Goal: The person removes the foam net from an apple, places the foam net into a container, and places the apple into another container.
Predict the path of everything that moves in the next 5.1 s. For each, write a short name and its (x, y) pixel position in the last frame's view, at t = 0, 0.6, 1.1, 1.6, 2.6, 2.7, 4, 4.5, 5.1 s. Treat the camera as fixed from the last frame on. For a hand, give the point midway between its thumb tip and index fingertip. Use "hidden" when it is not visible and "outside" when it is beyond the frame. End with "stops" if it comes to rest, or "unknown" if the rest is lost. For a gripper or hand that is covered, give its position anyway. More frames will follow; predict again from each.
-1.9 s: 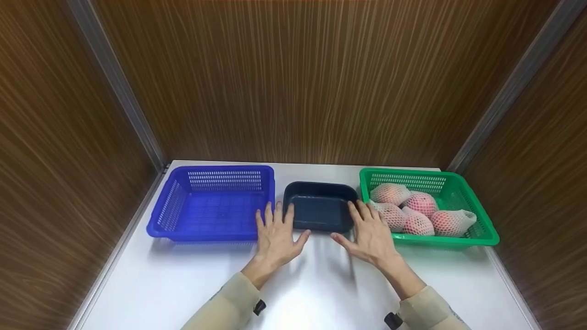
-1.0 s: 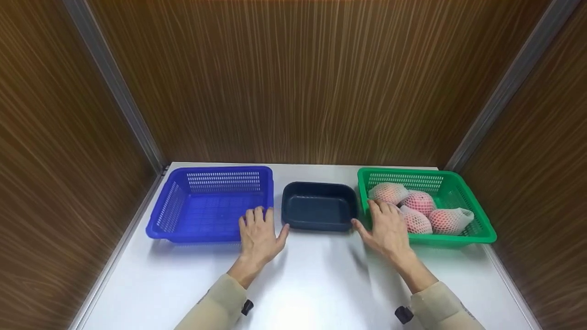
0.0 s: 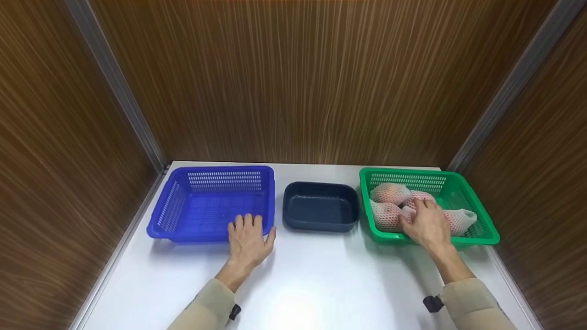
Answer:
red apple: (412, 218) (412, 218) (412, 218) (408, 217) (414, 217) (415, 217) (424, 198) (415, 193) (403, 196)
white foam net: (410, 216) (410, 216) (410, 216) (407, 215) (413, 215) (414, 215) (421, 197) (412, 192) (401, 197)
right hand: (411, 206) (417, 214) (415, 216) (417, 217) (418, 213) (420, 212) (426, 188) (416, 183) (404, 182)

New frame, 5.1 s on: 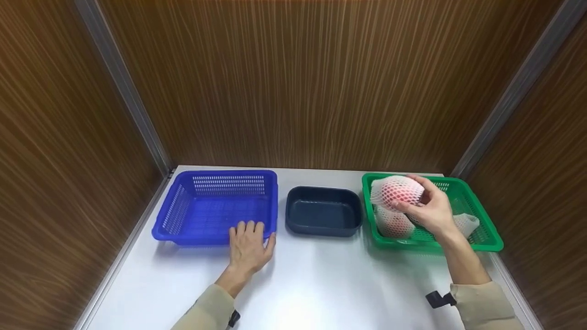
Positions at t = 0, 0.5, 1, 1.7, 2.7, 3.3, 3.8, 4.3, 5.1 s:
red apple: (401, 194) (384, 200) (370, 204) (354, 212) (347, 220) (346, 220) stops
white foam net: (397, 192) (380, 199) (365, 203) (350, 212) (342, 220) (341, 220) stops
left hand: (274, 229) (278, 227) (283, 225) (305, 221) (319, 218) (319, 219) (322, 219) (323, 220) (328, 221)
right hand: (405, 186) (388, 192) (373, 197) (359, 206) (350, 213) (349, 214) stops

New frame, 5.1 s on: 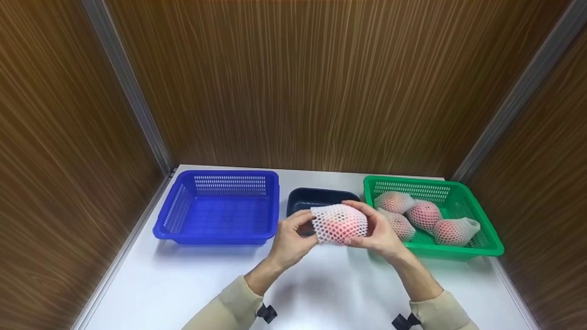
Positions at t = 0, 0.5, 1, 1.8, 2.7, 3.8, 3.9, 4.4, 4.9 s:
red apple: (344, 225) (339, 227) (334, 230) (328, 234) (322, 236) (318, 237) (317, 237) (313, 237) (310, 236)
left hand: (329, 222) (336, 227) (336, 230) (334, 230) (331, 233) (330, 237) (329, 236) (327, 236) (325, 235)
right hand: (348, 218) (345, 220) (343, 223) (341, 229) (345, 231) (353, 227) (354, 226) (360, 223) (363, 218)

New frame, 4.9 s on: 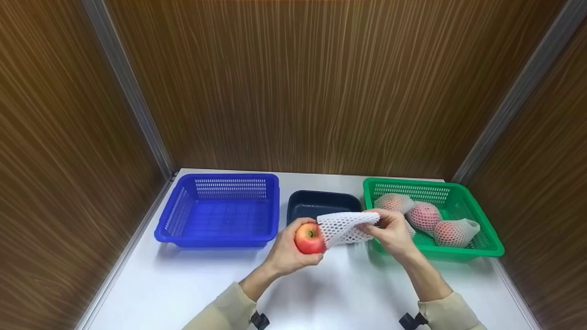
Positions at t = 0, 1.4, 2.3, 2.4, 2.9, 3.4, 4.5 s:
white foam net: (346, 227) (348, 215) (336, 210) (335, 209) (329, 210) (324, 213) (321, 220)
right hand: (362, 220) (362, 211) (350, 207) (348, 206) (344, 206) (340, 209) (340, 220)

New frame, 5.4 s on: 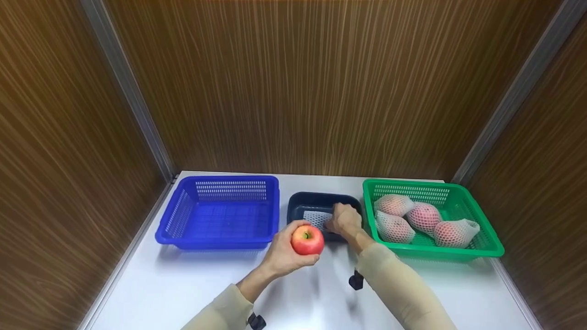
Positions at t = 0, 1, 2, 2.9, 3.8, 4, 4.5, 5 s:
red apple: (307, 241) (308, 243) (300, 232) (281, 214) (256, 198) (252, 194) (246, 187) (244, 191)
left hand: (321, 238) (321, 239) (312, 227) (292, 209) (266, 194) (263, 191) (256, 184) (252, 189)
right hand: (336, 219) (334, 211) (356, 222) (378, 228) (388, 239) stops

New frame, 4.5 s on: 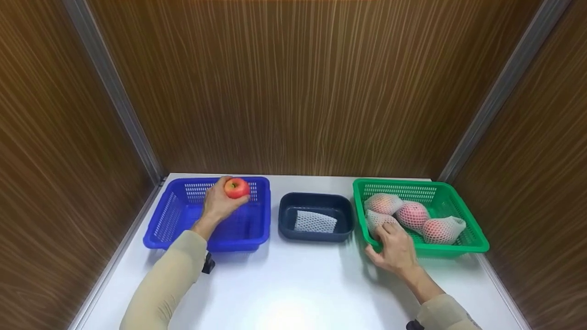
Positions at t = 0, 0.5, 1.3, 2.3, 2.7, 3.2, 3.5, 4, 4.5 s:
red apple: (237, 189) (235, 193) (240, 203) stops
left hand: (246, 185) (243, 191) (249, 201) (251, 204) (250, 206) (246, 192) (244, 190) (248, 193) (256, 197)

